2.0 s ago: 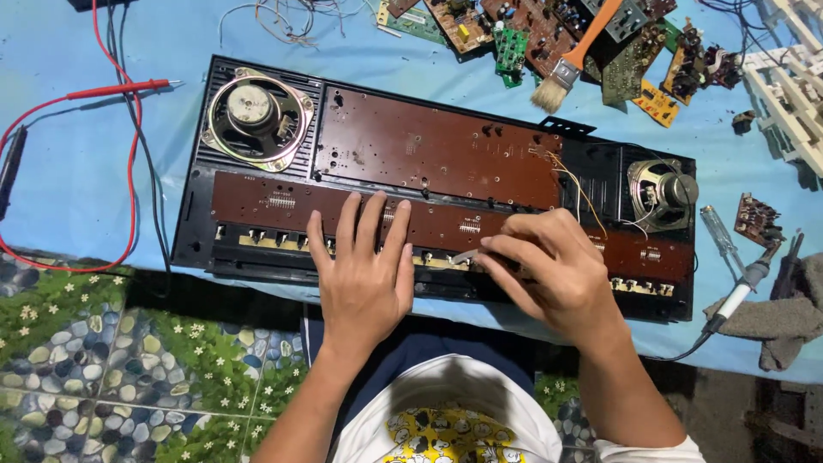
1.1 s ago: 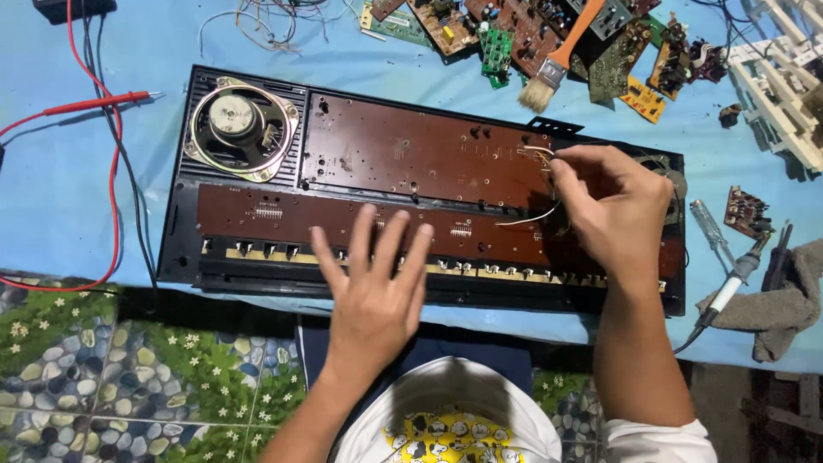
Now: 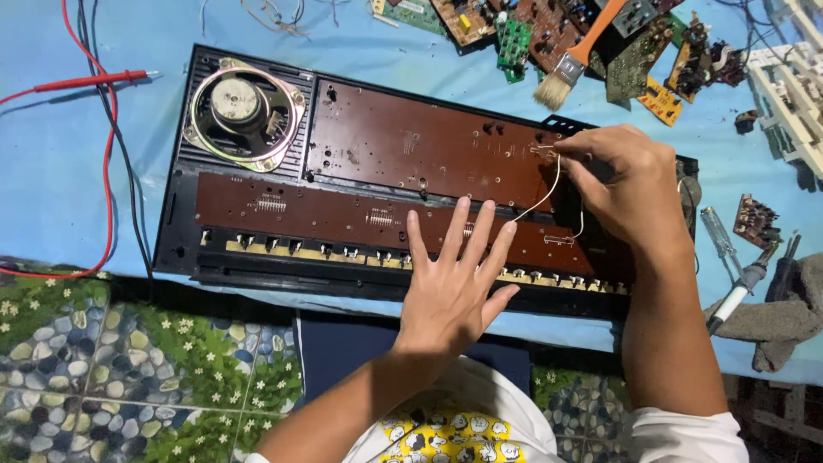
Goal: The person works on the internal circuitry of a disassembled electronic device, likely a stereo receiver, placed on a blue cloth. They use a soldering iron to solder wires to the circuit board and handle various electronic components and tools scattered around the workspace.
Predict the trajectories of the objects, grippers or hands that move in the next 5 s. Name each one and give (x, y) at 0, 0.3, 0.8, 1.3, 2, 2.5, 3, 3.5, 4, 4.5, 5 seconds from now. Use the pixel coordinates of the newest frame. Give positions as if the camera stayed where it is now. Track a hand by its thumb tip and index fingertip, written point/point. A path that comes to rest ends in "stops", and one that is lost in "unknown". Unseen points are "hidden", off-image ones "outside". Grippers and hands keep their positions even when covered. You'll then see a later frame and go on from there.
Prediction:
short white wire: (549, 193) (536, 166) (536, 175) (547, 187) (545, 183) (547, 184) (546, 185) (543, 188) stops
right hand: (567, 165)/(564, 144) (559, 164)/(559, 147) (520, 161)/(511, 148) (563, 163)/(558, 148) (559, 157)/(562, 145) (563, 158)/(551, 143) (560, 159)/(551, 139) (553, 157)/(560, 141) (552, 159)/(569, 149) (550, 166)/(562, 151) (549, 170)/(562, 152)

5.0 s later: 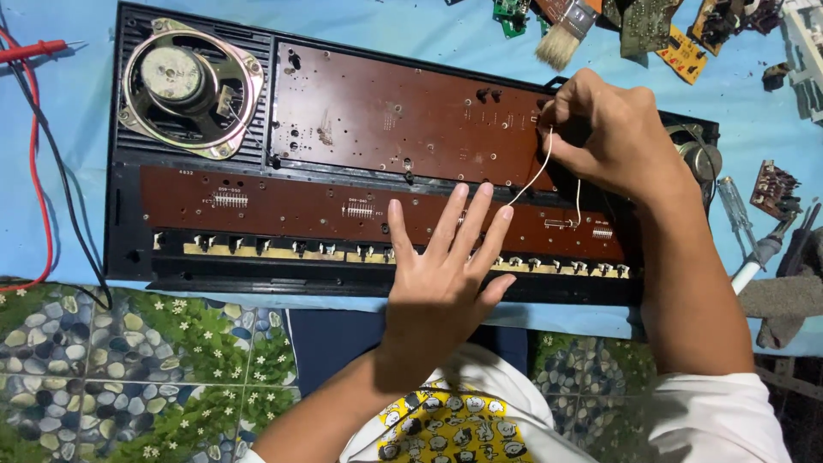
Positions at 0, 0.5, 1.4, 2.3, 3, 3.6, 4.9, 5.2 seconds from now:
short white wire: (541, 167) (545, 169) (575, 172) stops
left hand: (514, 273)/(506, 208) (515, 279)/(507, 210) (510, 273)/(504, 215) (458, 323)/(478, 308) (452, 335)/(474, 323) (303, 275)/(314, 247) (233, 257)/(230, 210) (230, 262)/(224, 217)
right hand: (556, 138)/(571, 117) (555, 131)/(554, 120) (619, 124)/(614, 93) (564, 264)/(597, 223) (558, 320)/(585, 291) (651, 294)/(665, 291) outside outside

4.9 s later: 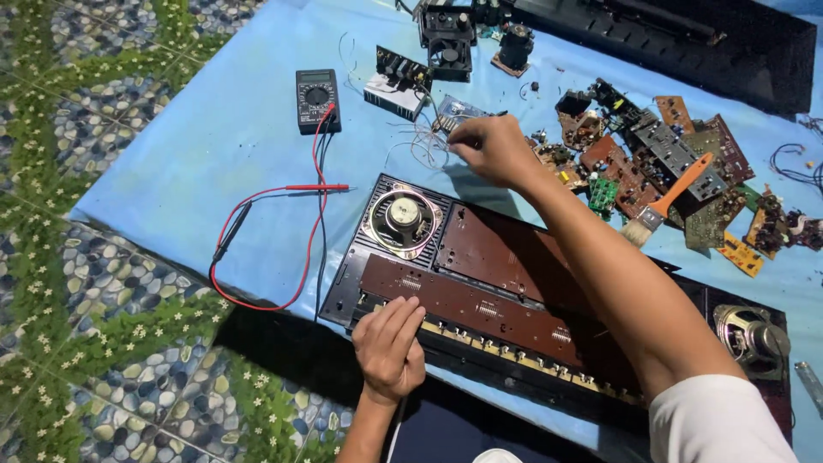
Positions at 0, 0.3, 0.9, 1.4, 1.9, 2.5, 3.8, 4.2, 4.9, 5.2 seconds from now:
short yellow wire: hidden (467, 111) (564, 302) (612, 451) outside outside (559, 461) (581, 457) (587, 454) (554, 447)
left hand: (415, 336)/(424, 307) (416, 338)/(424, 310) (480, 339)/(452, 286) (560, 458)/outside outside outside outside outside outside outside
right hand: (457, 149)/(450, 140) (480, 114)/(477, 102) (604, 315)/(590, 272) outside/(698, 441) outside outside (570, 458)/(566, 454) (607, 437)/(605, 435) (613, 434)/(613, 432) outside/(553, 447)

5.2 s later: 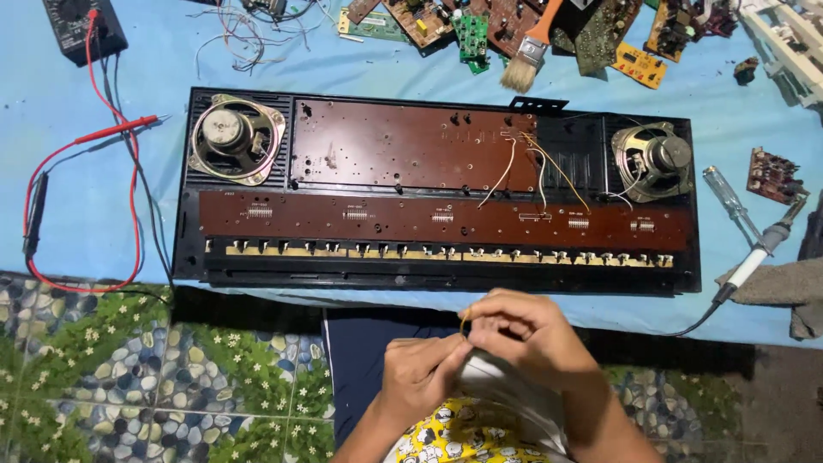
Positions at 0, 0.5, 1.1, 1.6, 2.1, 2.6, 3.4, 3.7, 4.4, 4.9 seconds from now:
short yellow wire: (463, 323) (484, 311) (470, 267) (451, 160) (451, 165) (449, 167) (437, 187) stops
left hand: (465, 346)/(470, 342) (463, 355)/(464, 354) (440, 307)/(444, 307) (412, 151)/(406, 167) (413, 156)/(408, 174) (413, 158)/(410, 176) (398, 174)/(396, 202) (385, 177)/(389, 205) (371, 150)/(375, 181) (358, 151)/(366, 186)
right hand: (473, 338)/(465, 322) (570, 284)/(569, 271) (491, 236)/(483, 231) (474, 202)/(467, 192) (472, 206)/(466, 195) (470, 203)/(464, 193) (471, 200)/(466, 192) (468, 196)/(464, 190) (472, 198)/(471, 178) (474, 200)/(476, 176)

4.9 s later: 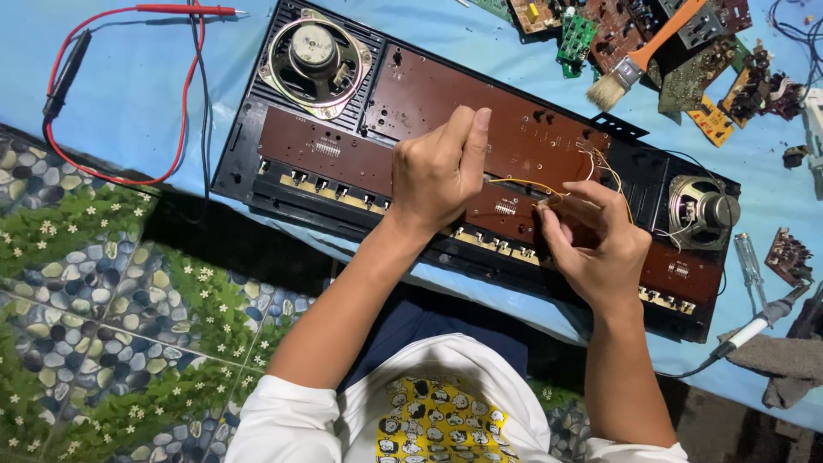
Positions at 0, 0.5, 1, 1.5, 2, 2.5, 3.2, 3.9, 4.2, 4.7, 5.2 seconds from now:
short yellow wire: (527, 181) (527, 177) (532, 160) (526, 163) (520, 168) (504, 223) (486, 230) (566, 134) (563, 136) (571, 157) (570, 153)
left hand: (486, 112)/(469, 152) (486, 114)/(470, 154) (485, 113)/(469, 156) (485, 117)/(470, 156) (481, 115)/(469, 154) (482, 119)/(472, 154) (479, 116)/(472, 156) (547, 253)/(558, 202) (544, 250)/(546, 199) (545, 253)/(538, 194) (546, 250)/(535, 191)
right hand: (546, 205)/(567, 183) (550, 203)/(572, 182) (550, 200)/(578, 182) (545, 201)/(573, 183) (538, 204)/(562, 185) (541, 210)/(540, 206) (511, 223)/(511, 223) (580, 158)/(576, 152) (583, 163)/(568, 149) (579, 162)/(573, 136) (576, 148)/(571, 128)

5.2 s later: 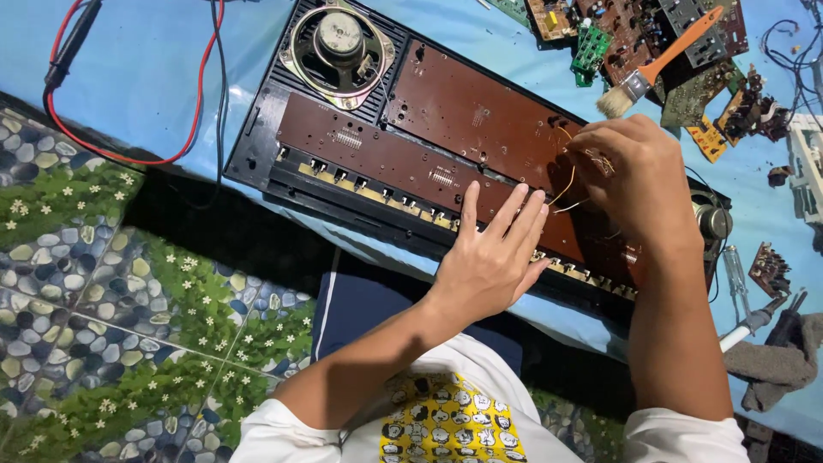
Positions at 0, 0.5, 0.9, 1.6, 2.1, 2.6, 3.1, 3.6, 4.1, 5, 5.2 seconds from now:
short yellow wire: (572, 170) (570, 167) (574, 174) (572, 175) (570, 174) (566, 186) (564, 189) (570, 179) stops
right hand: (578, 166)/(576, 146) (584, 152)/(576, 127) (574, 161)/(570, 137) (573, 161)/(570, 135) (568, 160)/(567, 136) (567, 151)/(557, 137) (566, 154)/(554, 134) (576, 155)/(567, 141) stops

